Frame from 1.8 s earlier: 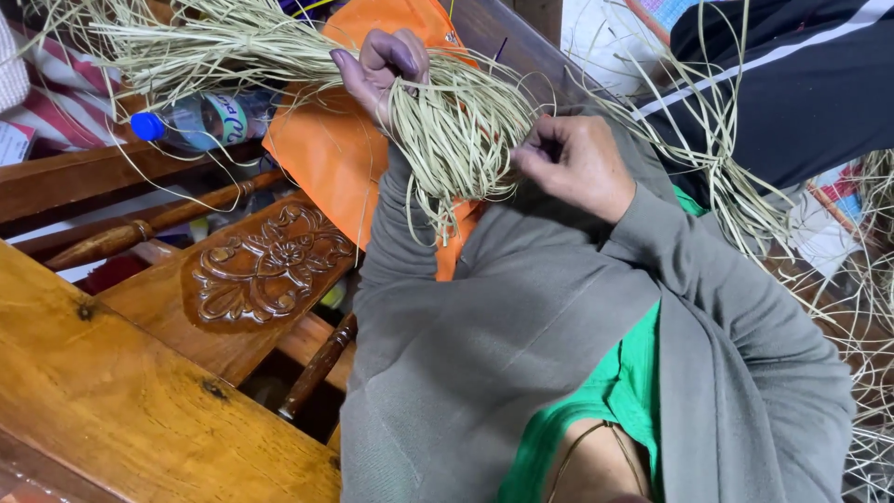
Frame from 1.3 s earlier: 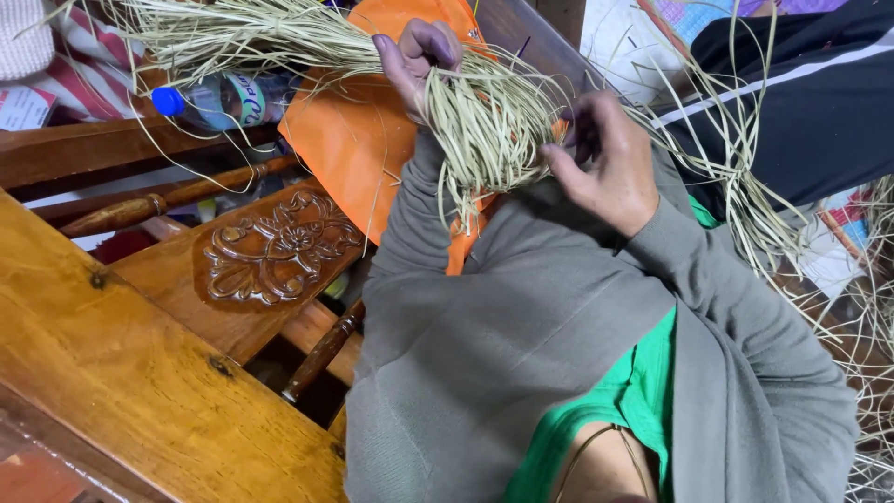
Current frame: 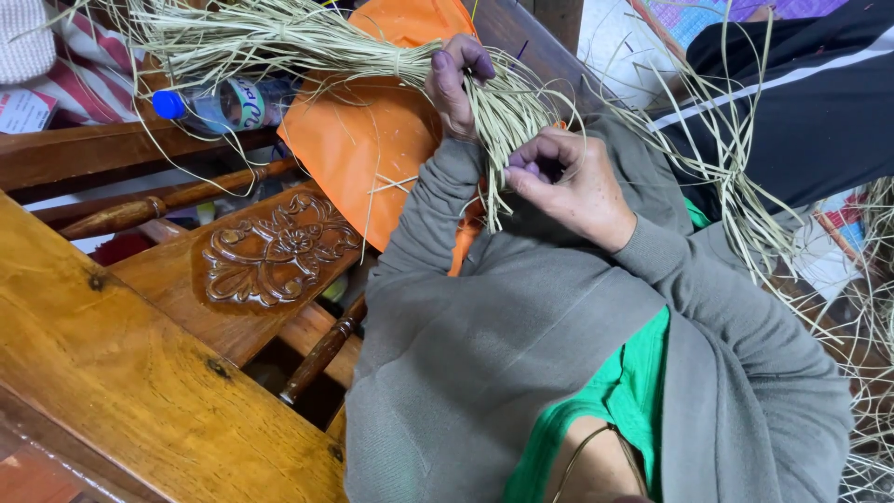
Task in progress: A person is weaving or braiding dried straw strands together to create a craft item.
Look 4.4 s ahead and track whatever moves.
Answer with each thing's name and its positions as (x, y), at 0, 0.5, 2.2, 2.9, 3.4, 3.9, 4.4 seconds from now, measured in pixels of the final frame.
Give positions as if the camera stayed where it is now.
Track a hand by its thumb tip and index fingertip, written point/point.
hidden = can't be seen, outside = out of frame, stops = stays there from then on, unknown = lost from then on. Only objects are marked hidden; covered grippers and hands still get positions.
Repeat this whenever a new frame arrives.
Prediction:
single straw strand: hidden (552, 174) hidden (842, 271) (870, 237) (866, 219) outside
left hand: (436, 58)/(490, 76) (444, 69)/(479, 73) outside (837, 269)/(835, 265) (795, 153)/(796, 149) (701, 94)/(701, 87) (687, 138)/(686, 136)
right hand: (506, 170)/(514, 171) (556, 189)/(559, 190) outside (844, 276)/(850, 298) outside unknown

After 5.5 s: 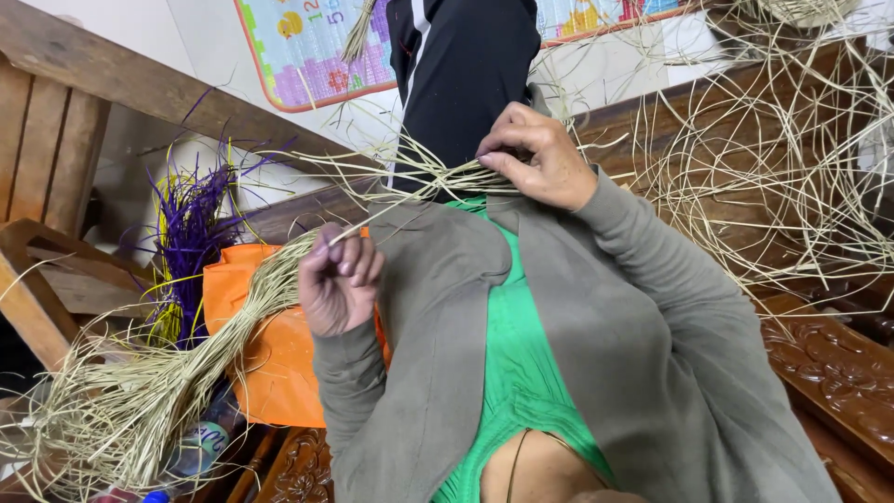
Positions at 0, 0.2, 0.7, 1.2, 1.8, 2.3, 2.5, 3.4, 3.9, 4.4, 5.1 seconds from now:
partly woven straw piece: (454, 179) (451, 178) (445, 186) (444, 184) (441, 182) (445, 179) (444, 174) (439, 175) (439, 175) stops
single straw strand: (374, 218) (330, 226) hidden hidden hidden hidden hidden hidden hidden hidden hidden
left hand: (325, 250)/(331, 258) (275, 257)/(285, 268) (352, 215)/(355, 208) (430, 192)/(431, 191) (430, 193)/(435, 189) (413, 203)/(410, 200) (394, 226)/(387, 223) (332, 267)/(332, 273) (319, 283)/(319, 291) (373, 228)/(373, 245) (389, 235)/(385, 250)
right hand: (481, 157)/(479, 155) (471, 157)/(467, 154) (462, 173)/(458, 169) (444, 176)/(454, 174) (441, 181)/(432, 175) (441, 175)/(446, 176) (441, 173)/(443, 172) (436, 172)/(443, 173) stops

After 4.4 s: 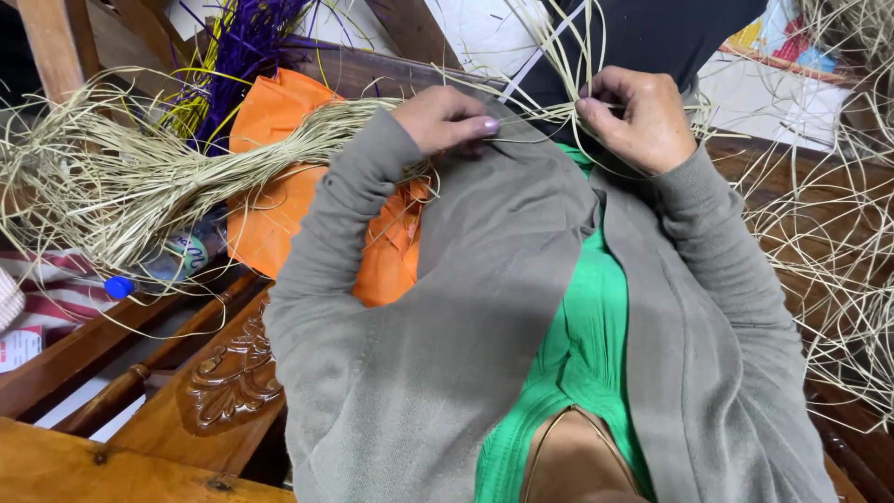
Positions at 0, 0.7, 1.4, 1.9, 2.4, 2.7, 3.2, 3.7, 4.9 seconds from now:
left hand: (496, 124)/(479, 142) (504, 141)/(489, 155) (480, 144)/(469, 158) (472, 145)/(460, 159) (471, 146)/(453, 162) (468, 151)/(454, 167) (548, 118)/(547, 110) (564, 113)/(562, 117) (561, 111)/(557, 122)

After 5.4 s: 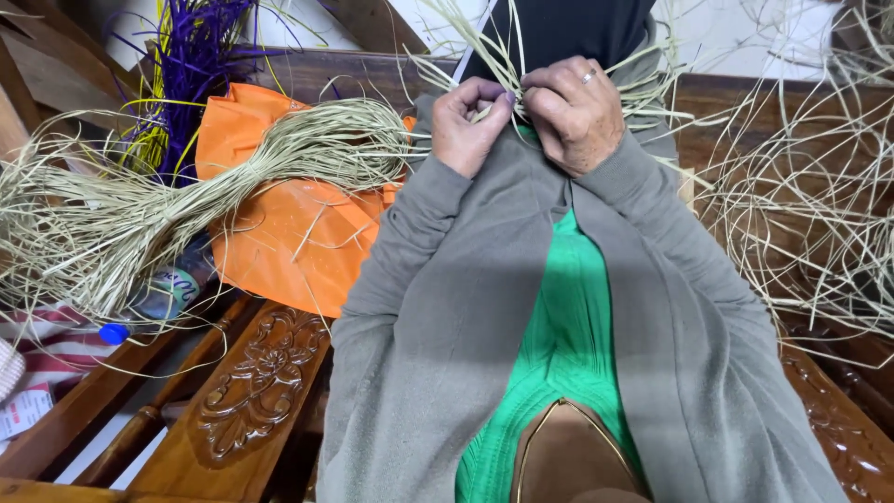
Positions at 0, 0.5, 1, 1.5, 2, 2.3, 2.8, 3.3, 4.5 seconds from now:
partly woven straw piece: (518, 101) (506, 92) (508, 97) (515, 96) (525, 90) (551, 89) (592, 108) (642, 98) (646, 85)
left hand: (511, 93)/(507, 100) (504, 105)/(496, 101) (507, 93)/(503, 98) (507, 89)/(505, 89) (512, 80)/(514, 79) (527, 89)/(526, 91) (565, 87)/(559, 94) (632, 84)/(624, 93) (634, 87)/(623, 91)
right hand: (533, 93)/(531, 100) (512, 94)/(512, 96) (520, 96)/(522, 92) (529, 104)/(535, 104) (529, 119)/(539, 122) (638, 92)/(615, 106) (634, 123)/(626, 114) (649, 106)/(659, 93) (659, 92)/(663, 75)

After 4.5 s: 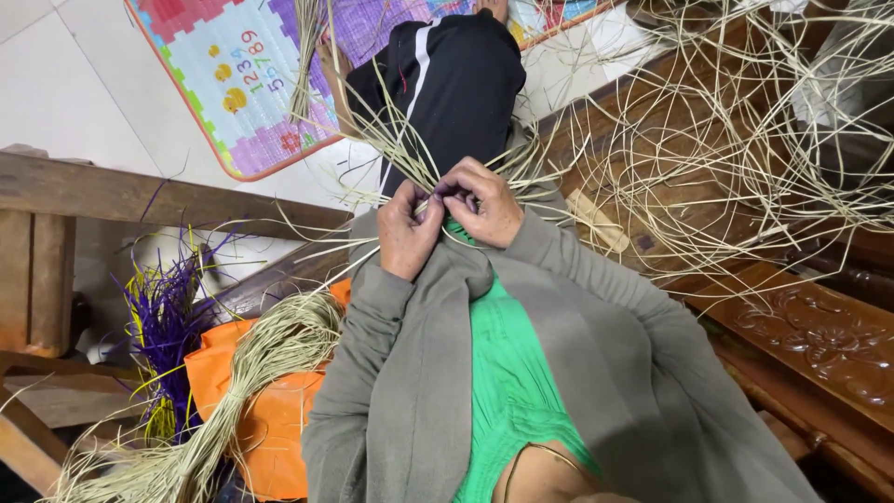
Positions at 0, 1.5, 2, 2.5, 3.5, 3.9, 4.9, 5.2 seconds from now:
partly woven straw piece: (437, 196) (388, 217) (384, 211) (381, 211) (398, 217) stops
left hand: (433, 200)/(429, 206) (390, 223)/(387, 230) (391, 220)/(392, 219) (387, 221)/(387, 227) (388, 214)/(392, 219) (382, 211)/(391, 220) (384, 213)/(388, 213) (368, 226)/(370, 218)
right hand: (447, 196)/(439, 187) (396, 208)/(383, 206) (387, 208)/(382, 205) (381, 207)/(377, 201) (412, 218)/(408, 218) (412, 222)/(417, 216) (403, 226)/(417, 219) (411, 220)/(413, 216)

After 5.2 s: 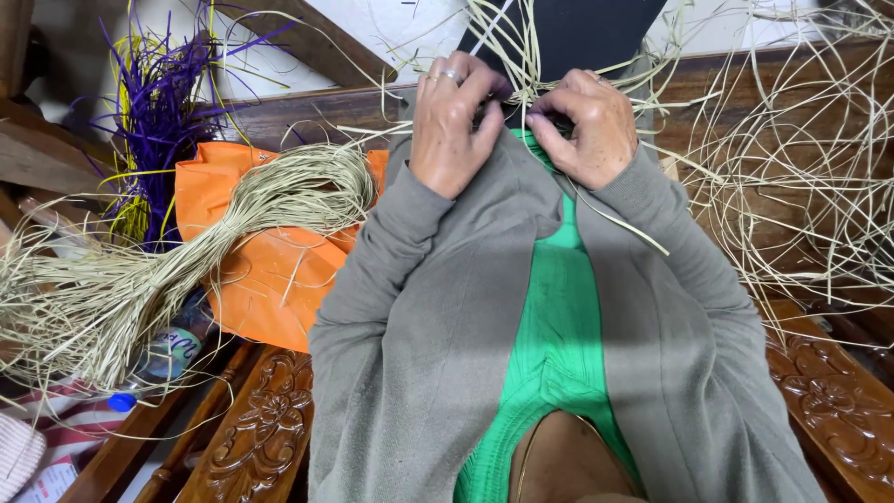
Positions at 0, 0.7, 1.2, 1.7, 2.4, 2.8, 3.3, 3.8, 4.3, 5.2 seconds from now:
partly woven straw piece: (524, 98) (530, 96) (539, 88) (535, 95) (552, 99) (543, 89) (545, 87) (545, 83) (532, 86) (522, 100)
left hand: (493, 103)/(500, 93) (521, 97)/(523, 87) (532, 90)/(529, 86) (525, 95)/(529, 94) (530, 101)/(531, 106) (532, 94)/(528, 92) (529, 92)/(534, 76) (529, 86)/(521, 75) (519, 59)/(522, 60) (511, 94)/(491, 90)
right hand: (530, 116)/(535, 112) (522, 119)/(533, 113) (537, 106)/(535, 98) (549, 82)/(548, 82) (592, 50)/(592, 51) (548, 95)/(552, 85) (556, 90)/(555, 82) (560, 83)/(560, 78) (542, 91)/(545, 83) (534, 99)/(536, 91)

